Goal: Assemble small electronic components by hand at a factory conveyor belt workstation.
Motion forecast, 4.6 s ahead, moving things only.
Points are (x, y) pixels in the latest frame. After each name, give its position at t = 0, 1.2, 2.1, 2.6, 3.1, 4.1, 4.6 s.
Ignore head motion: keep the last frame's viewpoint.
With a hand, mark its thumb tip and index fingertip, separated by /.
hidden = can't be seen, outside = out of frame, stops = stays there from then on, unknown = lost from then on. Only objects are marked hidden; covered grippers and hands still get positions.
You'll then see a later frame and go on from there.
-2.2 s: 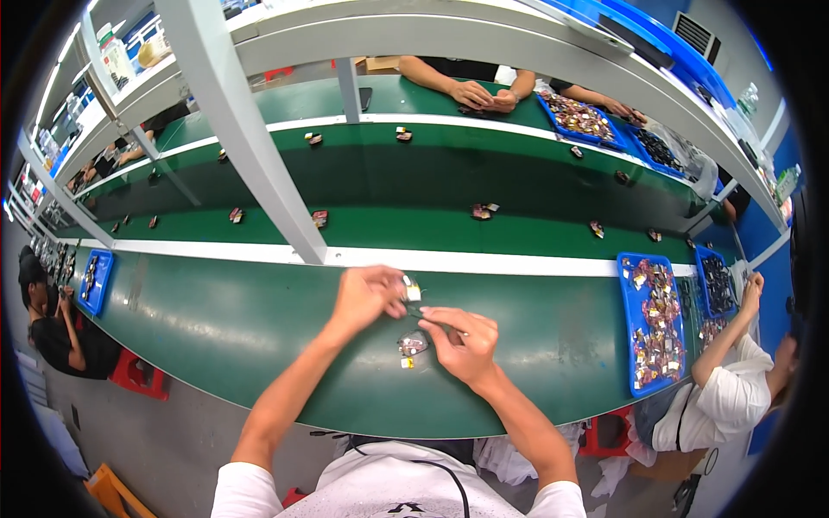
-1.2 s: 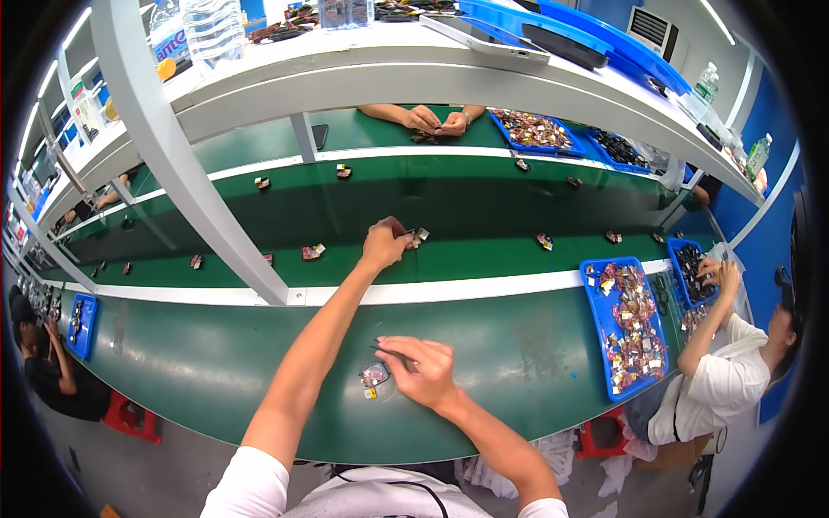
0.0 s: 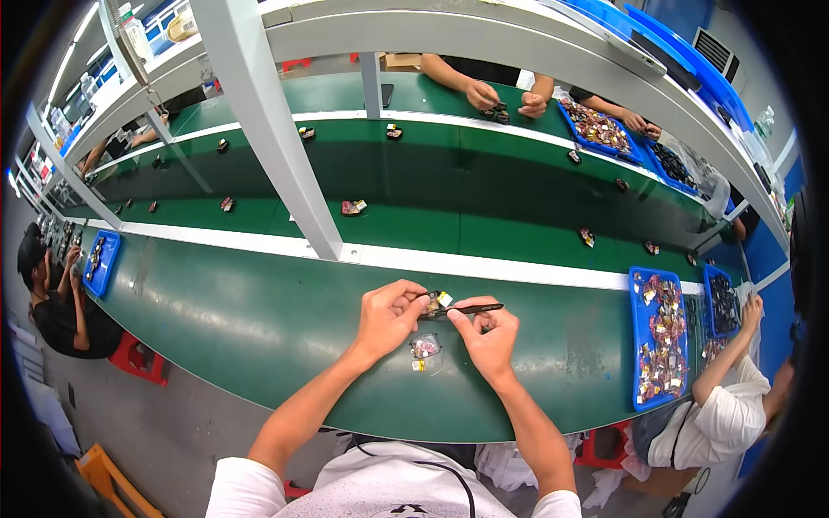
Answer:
black tweezers: (469, 308) (477, 311) (475, 316) (473, 317) (470, 315) (465, 334) (461, 337)
right hand: (454, 312)/(459, 309) (458, 314)/(462, 309) (456, 317)/(461, 315) (454, 318)/(458, 315) (453, 320)/(458, 316) (445, 327)/(447, 326) (445, 329)/(446, 331)

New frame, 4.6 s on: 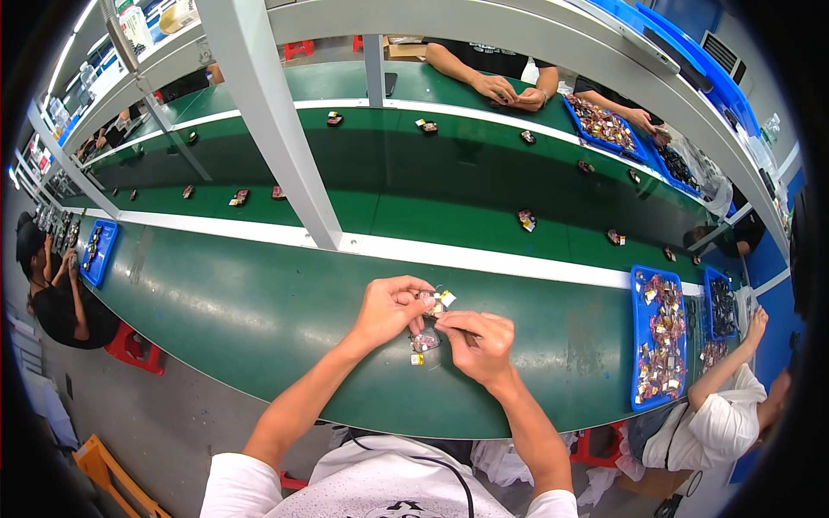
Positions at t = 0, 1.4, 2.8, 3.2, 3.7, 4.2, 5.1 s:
black tweezers: (461, 330) (447, 314) (470, 299) stops
small black circuit module with battery: (435, 306) (277, 190) stops
small black circuit module with battery: (526, 220) (526, 220) (426, 281) (433, 288) stops
left hand: (430, 302)/(433, 292) (475, 190)/(485, 186) (408, 277)/(411, 270) (423, 289)/(426, 277) (428, 296)/(430, 283) stops
right hand: (445, 322)/(446, 324) (435, 309)/(440, 308) (452, 301)/(457, 295) (461, 304)/(467, 298) stops

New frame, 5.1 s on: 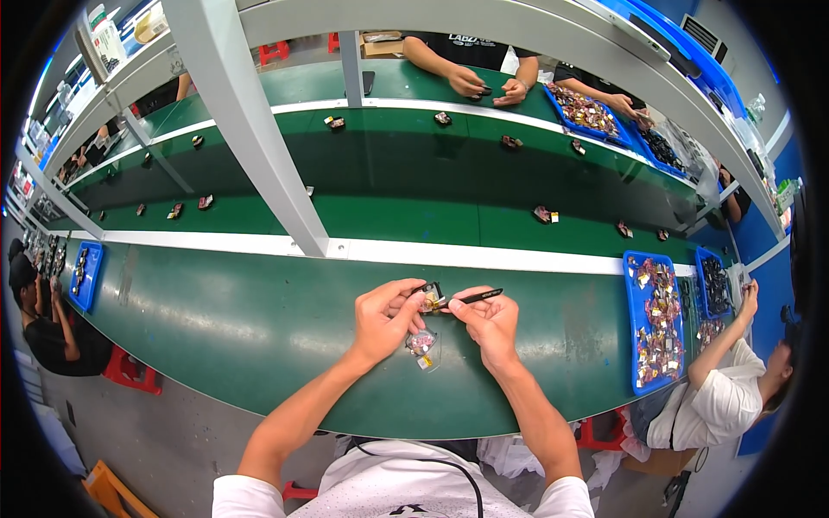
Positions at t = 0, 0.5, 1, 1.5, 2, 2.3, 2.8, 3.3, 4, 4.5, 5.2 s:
black tweezers: (470, 299) (474, 311) (471, 315) (470, 320) (467, 315) (464, 316) (463, 323) (445, 338) (455, 316) (448, 317) (469, 300)
small black circuit module with battery: (431, 298) (434, 307) (432, 306) (432, 307) (430, 304) (430, 303) (430, 305) (423, 306) (369, 241) (338, 202) (338, 202)
small black circuit module with battery: (544, 215) (544, 215) (544, 215) (544, 215) (544, 215) (544, 215) (544, 215) (544, 215) (544, 215) (498, 209) (431, 307)
left hand: (421, 297)/(423, 285) (421, 297)/(433, 294) (419, 296)/(431, 292) (420, 297)/(431, 293) (418, 293)/(428, 290) (418, 294)/(427, 289) (422, 300)/(430, 290) (418, 300)/(422, 292) (419, 176)/(415, 170) (461, 203)/(451, 204) (415, 287)/(408, 288)
right hand: (453, 306)/(455, 297) (451, 313)/(456, 309) (447, 315)/(451, 313) (445, 317)/(448, 315) (446, 317)/(452, 312) (445, 318)/(450, 314) (441, 319)/(444, 316) (432, 329)/(428, 325) (442, 308)/(447, 305) (437, 312)/(440, 309) (452, 304)/(457, 300)

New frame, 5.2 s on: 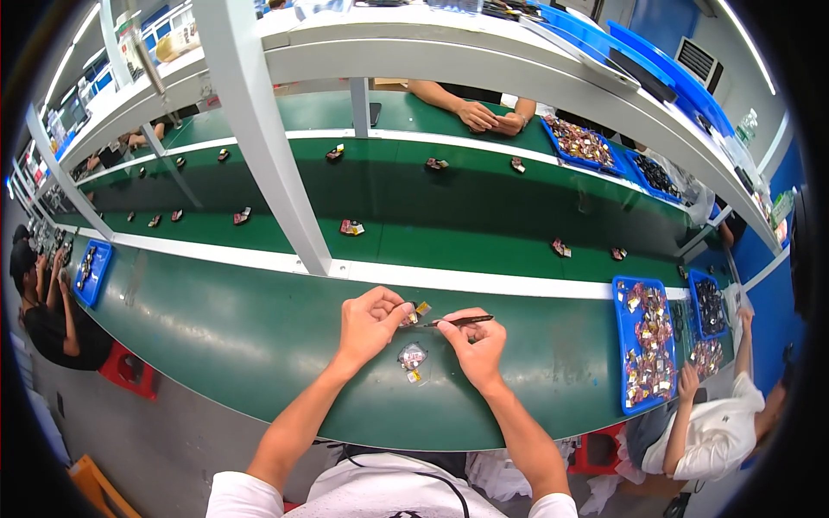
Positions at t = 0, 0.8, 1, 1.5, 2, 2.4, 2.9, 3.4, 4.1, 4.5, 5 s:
left hand: (408, 307)/(402, 308) (419, 319)/(414, 313) stops

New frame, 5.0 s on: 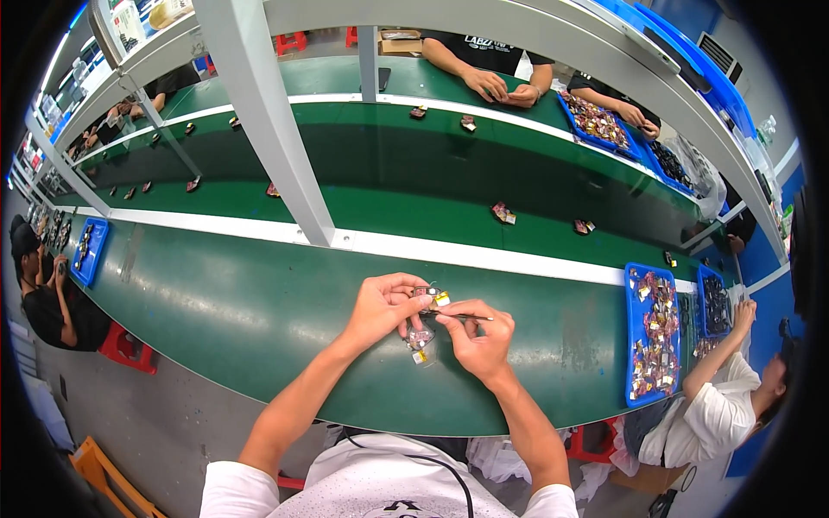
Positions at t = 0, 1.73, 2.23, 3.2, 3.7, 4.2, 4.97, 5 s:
black tweezers: (462, 316) (439, 313) (438, 313) (466, 301) (464, 300) (470, 297) (471, 309) (470, 310)
small black circuit module with battery: (431, 299) (453, 207) (423, 240) (431, 295) stops
left hand: (425, 295)/(428, 289) (457, 200)/(452, 197) (424, 237)/(422, 231) (424, 289)/(420, 290) (424, 289)/(419, 286) (429, 295)/(427, 288) (425, 288)/(433, 288) (425, 288)/(433, 288)
right hand: (443, 313)/(447, 309) (428, 310)/(434, 304) (427, 309)/(432, 305) (448, 302)/(454, 298) (447, 304)/(452, 298) (454, 301)/(455, 294) (450, 308)/(454, 304) (449, 308)/(454, 304)

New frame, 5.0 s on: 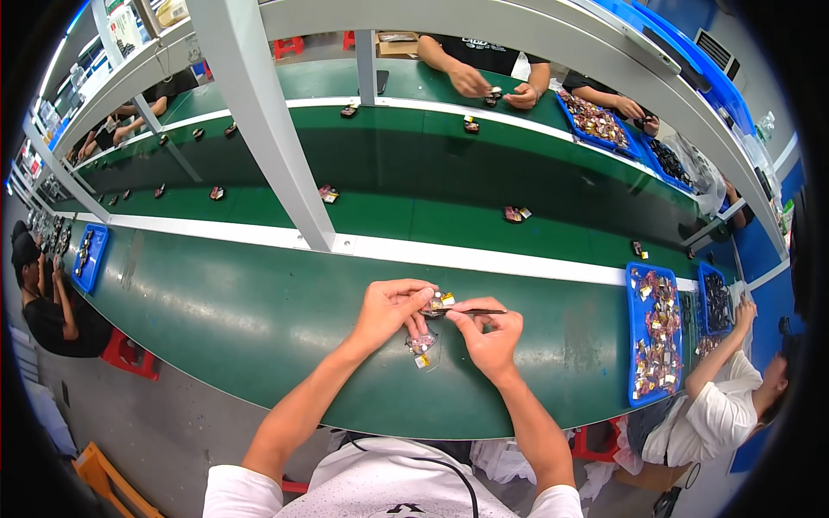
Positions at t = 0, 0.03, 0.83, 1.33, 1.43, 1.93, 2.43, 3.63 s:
black tweezers: (473, 312) (472, 313) (472, 309) (469, 313) (467, 313) (466, 317) (456, 320) (462, 308)
small black circuit module with battery: (438, 303) (437, 303) (438, 303) (436, 300) (435, 301) (437, 301) (433, 303) (403, 176)
left hand: (427, 292)/(435, 292) (427, 292)/(435, 292) (428, 298)/(435, 289) (427, 294)/(433, 285) (427, 294)/(433, 285) (428, 296)/(432, 288) (427, 303)/(430, 291) (410, 180)/(407, 175)

